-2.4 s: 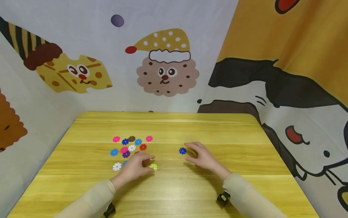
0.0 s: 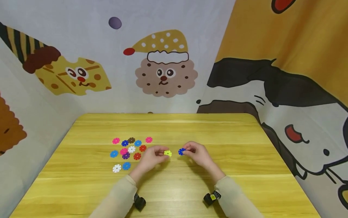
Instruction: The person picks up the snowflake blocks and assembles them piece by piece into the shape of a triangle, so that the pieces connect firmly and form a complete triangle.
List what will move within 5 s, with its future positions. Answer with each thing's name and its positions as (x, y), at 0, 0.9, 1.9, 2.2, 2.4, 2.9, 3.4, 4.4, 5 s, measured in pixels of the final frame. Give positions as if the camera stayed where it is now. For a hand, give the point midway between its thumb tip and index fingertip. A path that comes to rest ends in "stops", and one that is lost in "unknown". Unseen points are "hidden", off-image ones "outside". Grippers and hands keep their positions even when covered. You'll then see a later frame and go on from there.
yellow snowflake block: (168, 153) (175, 151) (177, 150) (178, 150) (178, 151) (179, 151) (180, 151) (179, 152) (177, 152)
red snowflake block: (137, 156) (137, 156) (137, 156) (137, 156) (137, 156) (137, 156) (137, 156) (139, 156) (159, 151)
left hand: (170, 155) (176, 151) (176, 150) (177, 150) (176, 150) (152, 154) (138, 155) (141, 157) (161, 152)

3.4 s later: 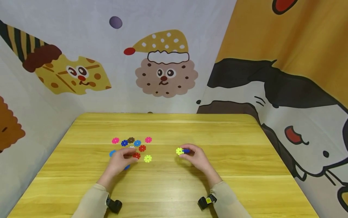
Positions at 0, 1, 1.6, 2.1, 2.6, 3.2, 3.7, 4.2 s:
red snowflake block: (136, 156) (138, 156) (158, 150) (170, 150) (172, 151) stops
left hand: (137, 155) (140, 157) (161, 152) (171, 152) (173, 151) (175, 152) stops

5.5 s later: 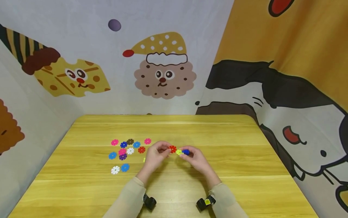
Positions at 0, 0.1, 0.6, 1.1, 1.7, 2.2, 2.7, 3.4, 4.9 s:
yellow snowflake block: (145, 160) (145, 160) (145, 160) (145, 160) (145, 160) (145, 160) (145, 160) (147, 160) (152, 157)
left hand: (172, 149) (172, 150) (174, 151) (172, 150) (173, 152) (171, 153) (150, 153) (149, 161) (153, 157)

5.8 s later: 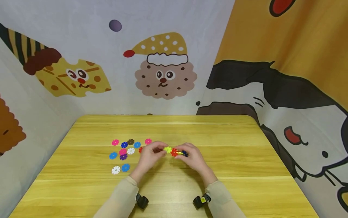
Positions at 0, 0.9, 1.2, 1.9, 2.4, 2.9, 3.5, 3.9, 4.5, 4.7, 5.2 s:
dark blue snowflake block: (185, 154) (186, 154) (186, 156) hidden hidden (191, 147) (195, 148) stops
yellow snowflake block: (180, 153) (182, 152) (182, 152) (183, 151) (180, 149) (184, 146) (189, 147) stops
red snowflake block: (175, 153) (177, 152) (177, 152) (179, 151) (176, 149) (178, 145) (183, 146) stops
yellow snowflake block: (168, 150) (172, 150) (172, 150) (174, 150) (170, 148) (172, 145) (177, 148) stops
left hand: (168, 150) (171, 150) (171, 151) (172, 150) (168, 148) (169, 145) (162, 151) (131, 157) (118, 171) stops
right hand: (175, 154) (177, 154) (176, 155) (174, 152) (178, 149) (178, 146) (179, 147) stops

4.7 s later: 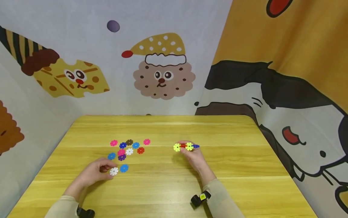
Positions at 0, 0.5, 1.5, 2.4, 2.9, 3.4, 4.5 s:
dark blue snowflake block: (196, 146) (196, 146) (192, 147) (194, 146) (195, 143) (192, 136) (188, 130)
yellow snowflake block: (189, 147) (189, 147) (186, 148) (187, 146) (189, 144) (186, 139) (185, 135)
white snowflake block: (114, 171) (112, 171) (155, 154) (169, 148) (171, 147) (171, 145) (176, 149)
left hand: (116, 173) (114, 171) (154, 154) (169, 149) (171, 148) (169, 148) (118, 151)

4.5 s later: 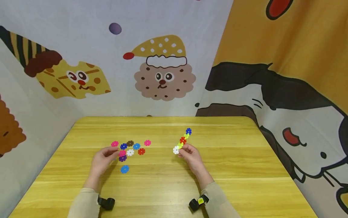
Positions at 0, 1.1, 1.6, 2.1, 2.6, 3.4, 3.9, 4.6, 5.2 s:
dark blue snowflake block: (189, 131) (188, 131) (189, 131) (184, 130) (181, 132) (177, 136) stops
yellow snowflake block: (186, 136) (186, 136) (187, 136) (183, 135) (181, 137) (178, 139) stops
light blue snowflake block: hidden (113, 159) (112, 158) (128, 150) (162, 152) (171, 150) stops
left hand: (119, 151) (113, 160) (112, 158) (127, 149) (161, 151) (170, 149) (171, 150) stops

